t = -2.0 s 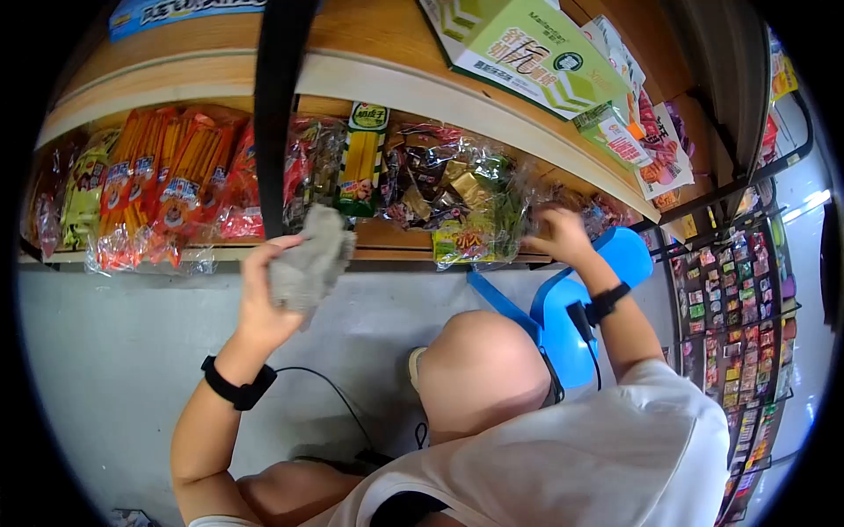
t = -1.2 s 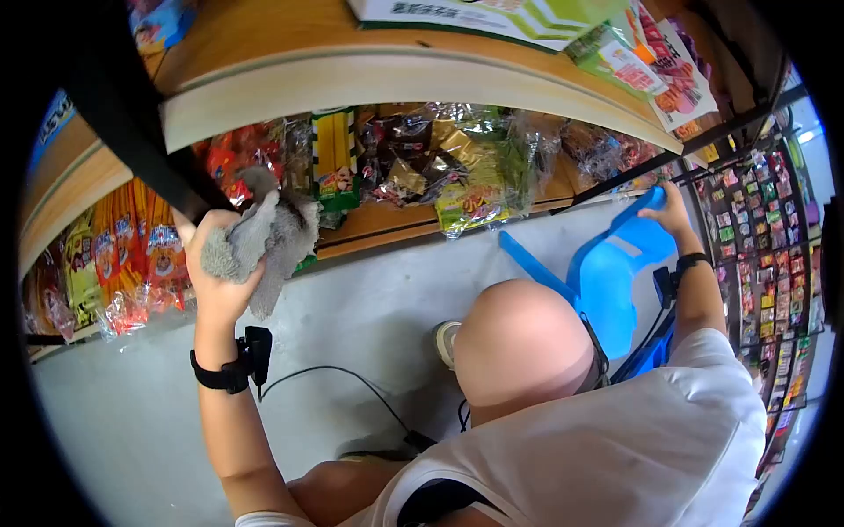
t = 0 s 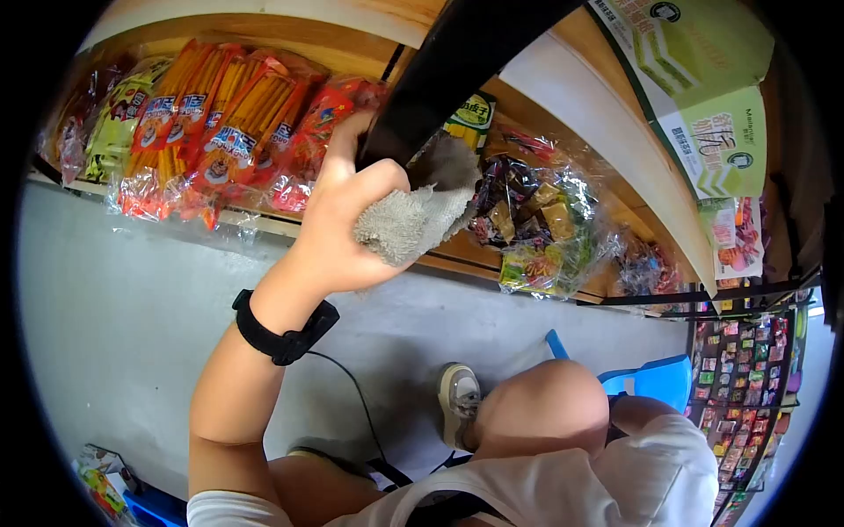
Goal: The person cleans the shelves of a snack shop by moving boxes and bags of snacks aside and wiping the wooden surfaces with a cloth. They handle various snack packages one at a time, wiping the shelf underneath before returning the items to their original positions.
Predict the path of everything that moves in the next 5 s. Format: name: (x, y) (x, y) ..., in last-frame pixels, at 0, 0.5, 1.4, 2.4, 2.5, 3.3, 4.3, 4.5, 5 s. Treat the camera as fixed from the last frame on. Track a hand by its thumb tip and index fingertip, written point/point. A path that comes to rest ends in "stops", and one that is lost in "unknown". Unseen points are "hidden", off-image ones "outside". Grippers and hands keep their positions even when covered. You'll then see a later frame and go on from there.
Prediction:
gray cleaning cloth: (419, 208) (415, 225) (421, 219) (449, 203) (447, 204) (413, 425) (739, 340) (714, 329) (696, 307)
blue plastic stool: (642, 379) (638, 396) (577, 393) stops
left hand: (429, 226)/(405, 196) (396, 235)/(401, 188) (411, 222)/(403, 188) (414, 175)/(422, 164) (412, 175)/(432, 168) (407, 433)/(402, 414) (738, 363)/(742, 352) (728, 319)/(724, 312) (713, 264)/(699, 260)
right hand: (564, 449)/(538, 429) (578, 492)/(554, 480) (702, 280)/(732, 261) (670, 263)/(718, 250) (675, 264)/(719, 249) (663, 256)/(696, 241) (734, 348)/(741, 333) (711, 328)/(714, 321) (689, 296)/(688, 292)

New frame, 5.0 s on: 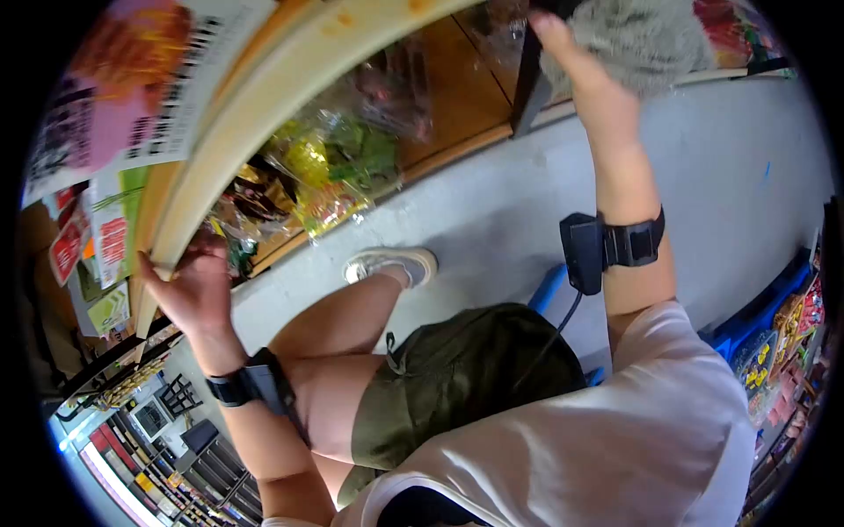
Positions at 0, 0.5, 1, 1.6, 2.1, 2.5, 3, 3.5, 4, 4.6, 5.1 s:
gray cleaning cloth: (636, 40) (593, 84) (541, 135) (642, 34) (571, 86) (545, 120) (595, 63) (576, 112) (534, 140) (612, 75) (555, 102)
left hand: (142, 253)/(165, 223) (145, 248)/(158, 226) (144, 254)/(165, 242) (143, 255)/(161, 228) (144, 256)/(164, 229) (147, 248)/(170, 248) (152, 260)/(165, 261) (145, 246)/(170, 261) (154, 258)/(181, 268) (159, 266)/(187, 274) (154, 277)/(181, 281)
right hand: (543, 30)/(544, 17) (507, 65)/(546, 30) (491, 135)/(515, 113) (628, 27)/(621, 1) (514, 59)/(533, 45) (500, 103)/(511, 92) (528, 44)/(528, 17) (509, 87)/(525, 67) (500, 124)/(511, 114) (542, 10)/outside (496, 52)/(509, 41)

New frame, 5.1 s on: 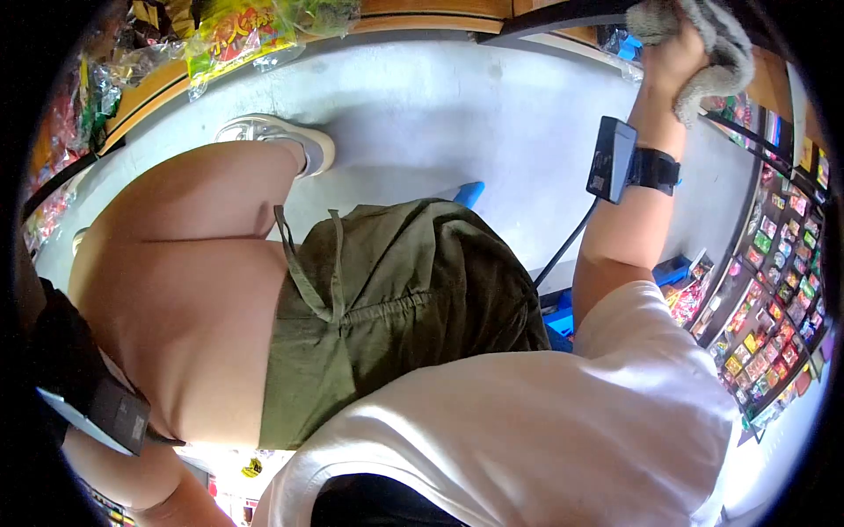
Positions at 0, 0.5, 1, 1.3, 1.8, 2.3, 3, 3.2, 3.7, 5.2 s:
gray cleaning cloth: (705, 53) (602, 40) (689, 48) (562, 48) (644, 37) (732, 50) (633, 59) (667, 74) (808, 203) hidden
right hand: outside (570, 9)/(601, 9) outside (533, 10)/(547, 11) (636, 2)/outside unknown

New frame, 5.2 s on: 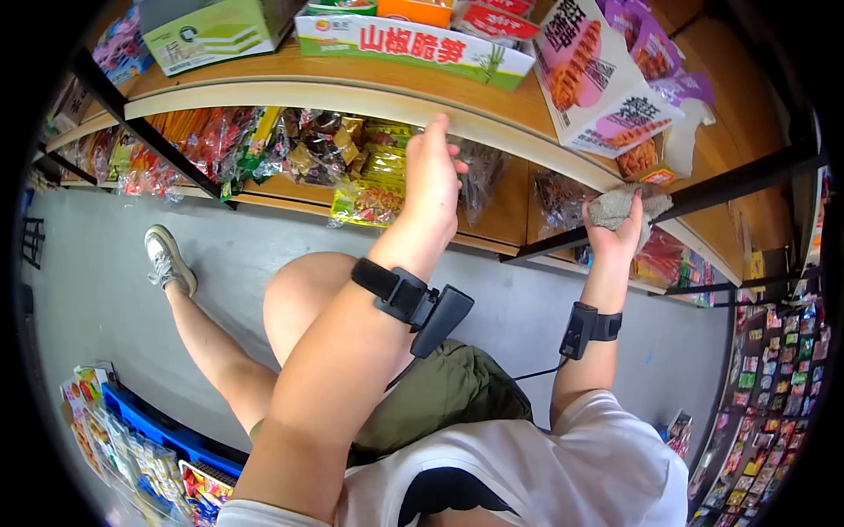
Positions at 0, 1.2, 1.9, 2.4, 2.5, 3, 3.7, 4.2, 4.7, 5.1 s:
gray cleaning cloth: (628, 208) (572, 201) (446, 148) (412, 126) (434, 146) (370, 135) (392, 136) (327, 108) (206, 120) (166, 128)
left hand: (442, 113)/(447, 132) (313, 105)/(343, 117) (292, 126)/(326, 145) (383, 109)/(388, 138) (417, 129)/(428, 145) (342, 113)/(338, 102) (376, 106)/(377, 94) (302, 64)/(310, 67) (185, 76)/(196, 70) (140, 88)/(153, 85)
right hand: (642, 194)/(627, 182) (573, 171)/(570, 164) (435, 103)/(423, 101) (411, 107)/(386, 116) (404, 155)/(396, 157) (464, 162)/(450, 115) (458, 160)/(415, 104) (457, 147)/(421, 104) (453, 157)/(424, 108) (452, 163)/(421, 110)

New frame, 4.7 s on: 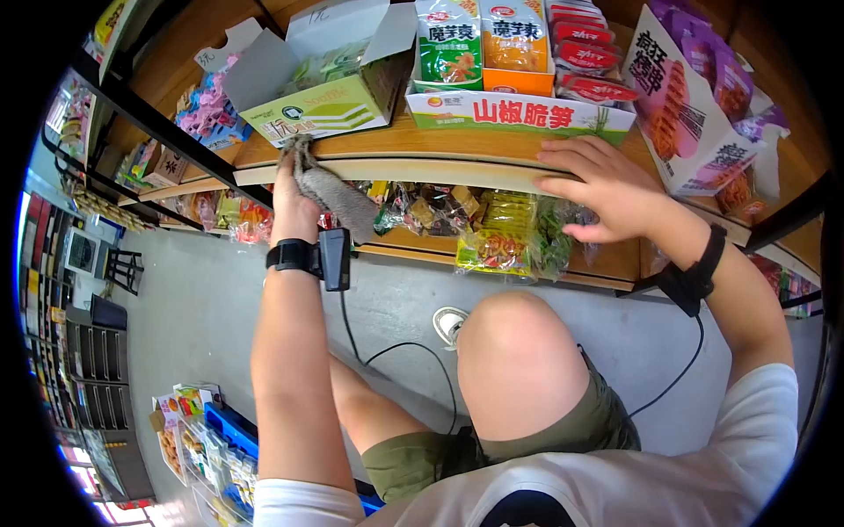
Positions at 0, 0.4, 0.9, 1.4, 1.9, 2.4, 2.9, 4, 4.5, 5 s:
gray cleaning cloth: (327, 188) (282, 193) (289, 193) (376, 228) (452, 303) (455, 313) (473, 287) (502, 279) (506, 320) (512, 300)
green and white display box of snack packets: (521, 72) (521, 72) (521, 72) (521, 72) (521, 72) (533, 62) (520, 62) (509, 149) (431, 137) (441, 156)
left hand: (295, 148)/(305, 140) (247, 157)/(259, 153) (256, 161)/(273, 155) (362, 200)/(353, 194) (419, 333)/(422, 270) (523, 75)/(531, 115) (499, 79)/(517, 105) (524, 215)/(492, 203) (363, 233)/(378, 228) (399, 259)/(396, 217)
right hand: (577, 224)/(548, 182) (577, 231)/(546, 185) (578, 228)/(552, 184) (575, 222)/(548, 182) (437, 365)/(454, 275) (450, 328)/(452, 282) (471, 309)/(478, 260) (523, 235)/(504, 227) (521, 267)/(502, 245) (518, 275)/(495, 241)

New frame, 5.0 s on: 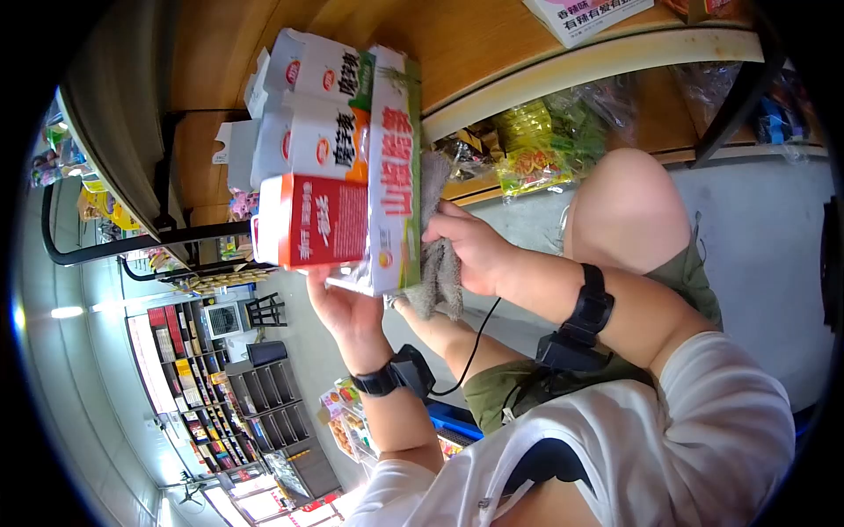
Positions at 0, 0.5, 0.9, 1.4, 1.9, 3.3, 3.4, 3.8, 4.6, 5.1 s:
gray cleaning cloth: (438, 250) (428, 221) (414, 184) (342, 405) (377, 300) (431, 262) (437, 250) (461, 193) stops
green and white display box of snack packets: (343, 169) (326, 265) (319, 339) (226, 360) (297, 326) (336, 149) (340, 132) (376, 95) (372, 103) (380, 97)
right hand: (424, 231)/(406, 207) (464, 143)/(426, 161) (422, 237)/(410, 205) (365, 437)/(357, 417) (366, 331)/(357, 277) (454, 204)/(425, 182) (459, 157)/(417, 150) (480, 119)/(444, 124) (470, 129)/(436, 136) (477, 129)/(443, 135)

